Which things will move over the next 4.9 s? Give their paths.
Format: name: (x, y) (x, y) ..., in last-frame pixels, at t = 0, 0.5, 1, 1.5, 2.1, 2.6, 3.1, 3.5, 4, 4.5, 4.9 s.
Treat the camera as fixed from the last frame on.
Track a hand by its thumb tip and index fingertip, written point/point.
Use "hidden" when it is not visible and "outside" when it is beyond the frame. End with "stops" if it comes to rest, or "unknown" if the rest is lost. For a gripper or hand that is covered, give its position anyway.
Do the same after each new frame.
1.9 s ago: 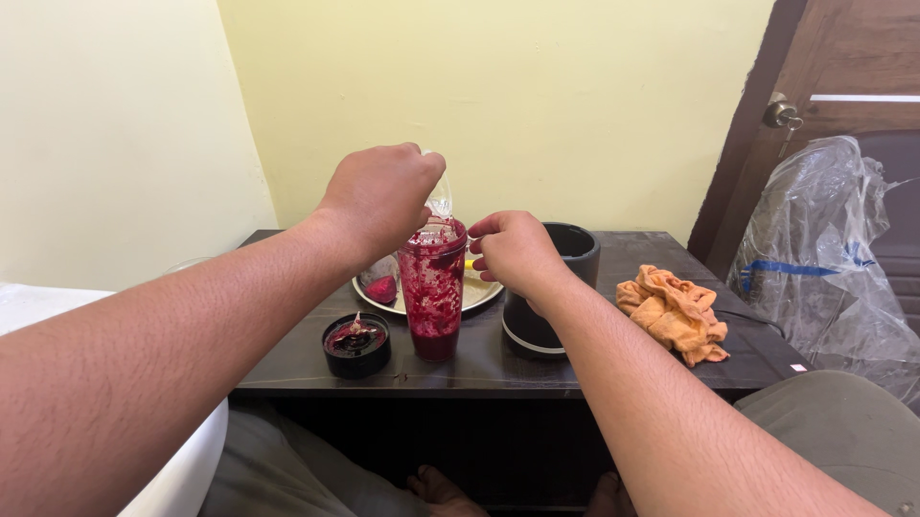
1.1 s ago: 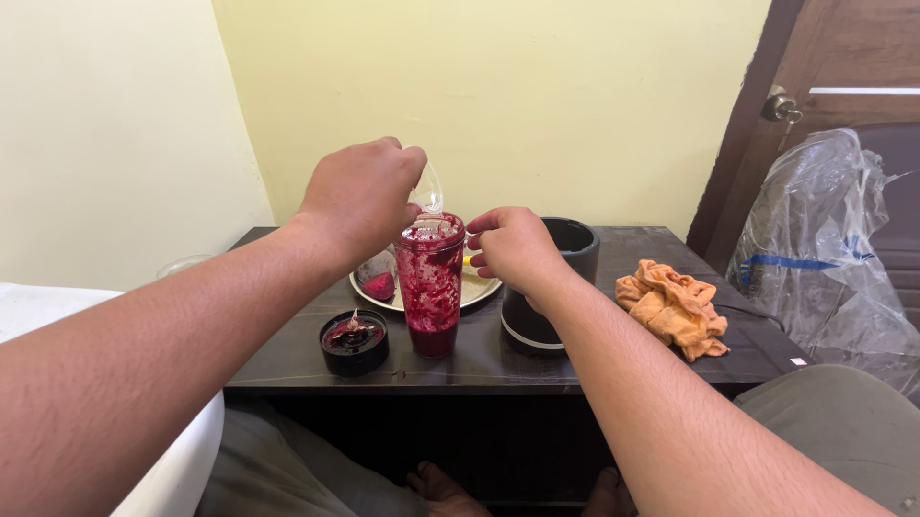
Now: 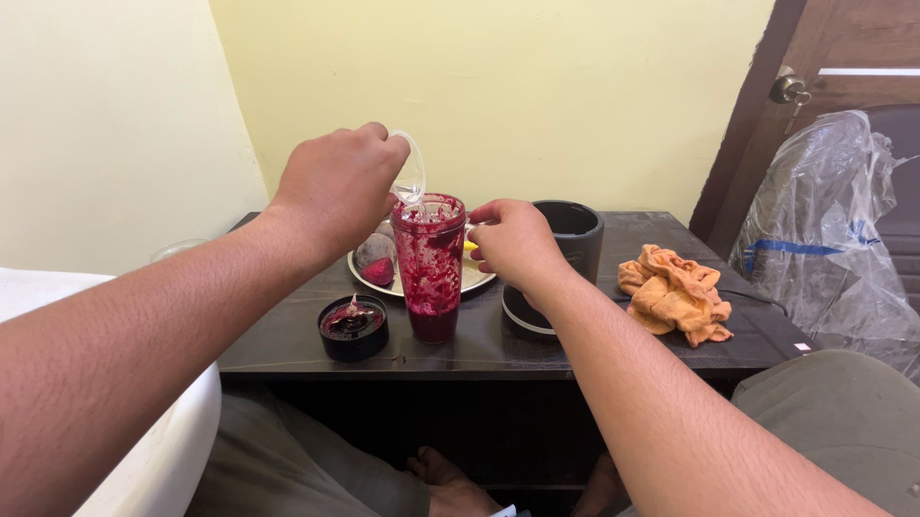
clear plastic cup: (407, 172) (414, 160) (416, 160) (412, 158) (394, 159) (290, 261) (289, 286) stops
black blender blade lid: (352, 327) (352, 327) (352, 327) (352, 327) (352, 327) (352, 327) (352, 327) (352, 327) (366, 311) (355, 253) (344, 238)
left hand: (387, 197)/(380, 166) (395, 201)/(380, 160) (391, 200)/(384, 155) (387, 200)/(390, 135) (391, 199)/(367, 122) (302, 247)/(250, 217) (296, 281)/(246, 249) (341, 283)/(310, 239) (382, 348)/(340, 256) (373, 280)/(313, 201) (367, 245)/(278, 182)
right hand: (477, 232)/(471, 222) (475, 244)/(471, 236) (476, 251)/(470, 243) (473, 254)/(469, 246) (474, 254)/(468, 249) (466, 285)/(463, 277) (472, 323)/(469, 313) (470, 328)/(467, 318) (467, 332)/(465, 325) (456, 315)/(451, 308) (435, 236)/(435, 219)

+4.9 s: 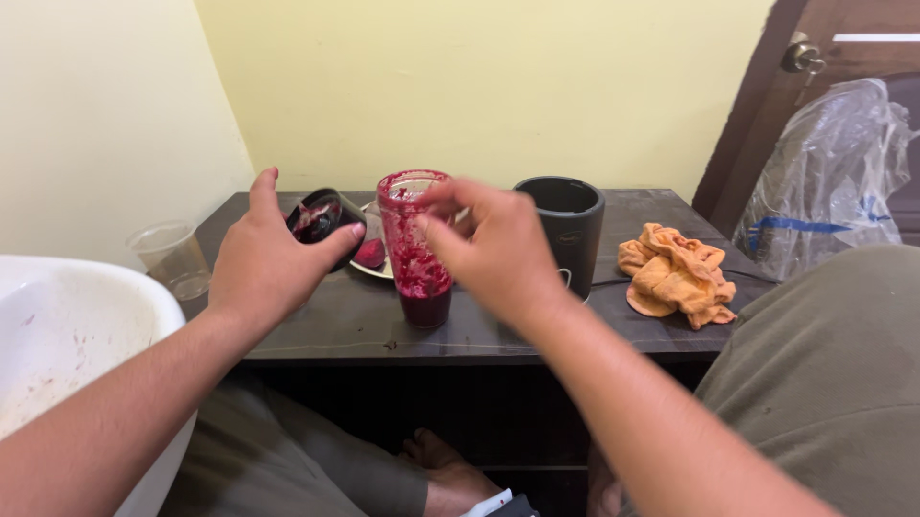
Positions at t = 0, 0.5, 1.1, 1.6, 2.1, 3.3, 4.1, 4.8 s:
black blender blade lid: (325, 227) (383, 134) (419, 144) (406, 178) (414, 180) (414, 180) (424, 186) (438, 169)
clear blender jar with red beet pulp: (418, 251) (418, 251) (418, 251) (418, 267) (426, 270) (429, 273) (431, 273) (442, 263)
left hand: (354, 234)/(259, 173) (399, 99)/(305, 89) (355, 118)/(302, 119) (448, 244)/(405, 197) (442, 253)/(428, 215) (444, 252)/(430, 215) (449, 259)/(427, 220) (470, 247)/(451, 203)
right hand: (422, 222)/(421, 205) (392, 189)/(426, 88) (393, 186)/(459, 99) (391, 217)/(427, 110) (403, 209)/(423, 112) (394, 210)/(428, 128) (468, 118)/(472, 141) (403, 190)/(430, 140)

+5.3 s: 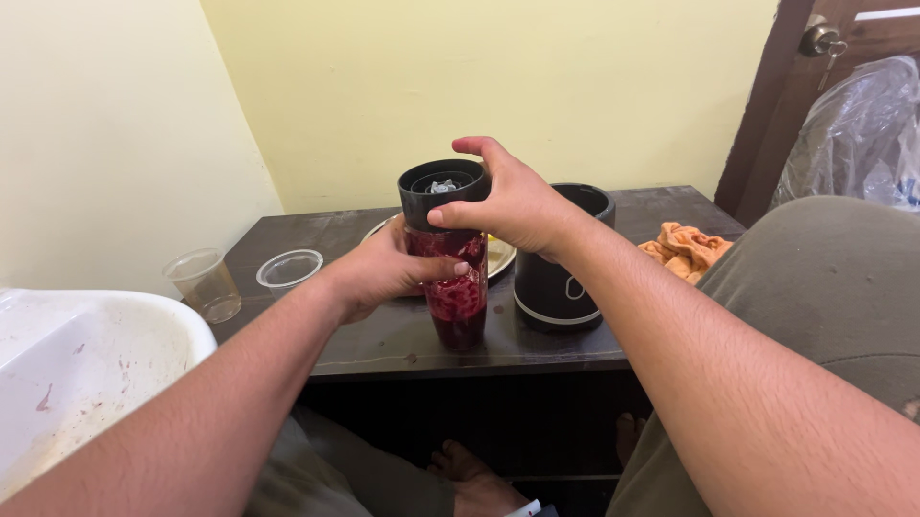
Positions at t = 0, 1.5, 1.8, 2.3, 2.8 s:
right hand: (437, 220)/(458, 146) (429, 209)/(455, 155) (426, 220)/(438, 158) (429, 205)/(446, 151) (429, 204)/(447, 155)

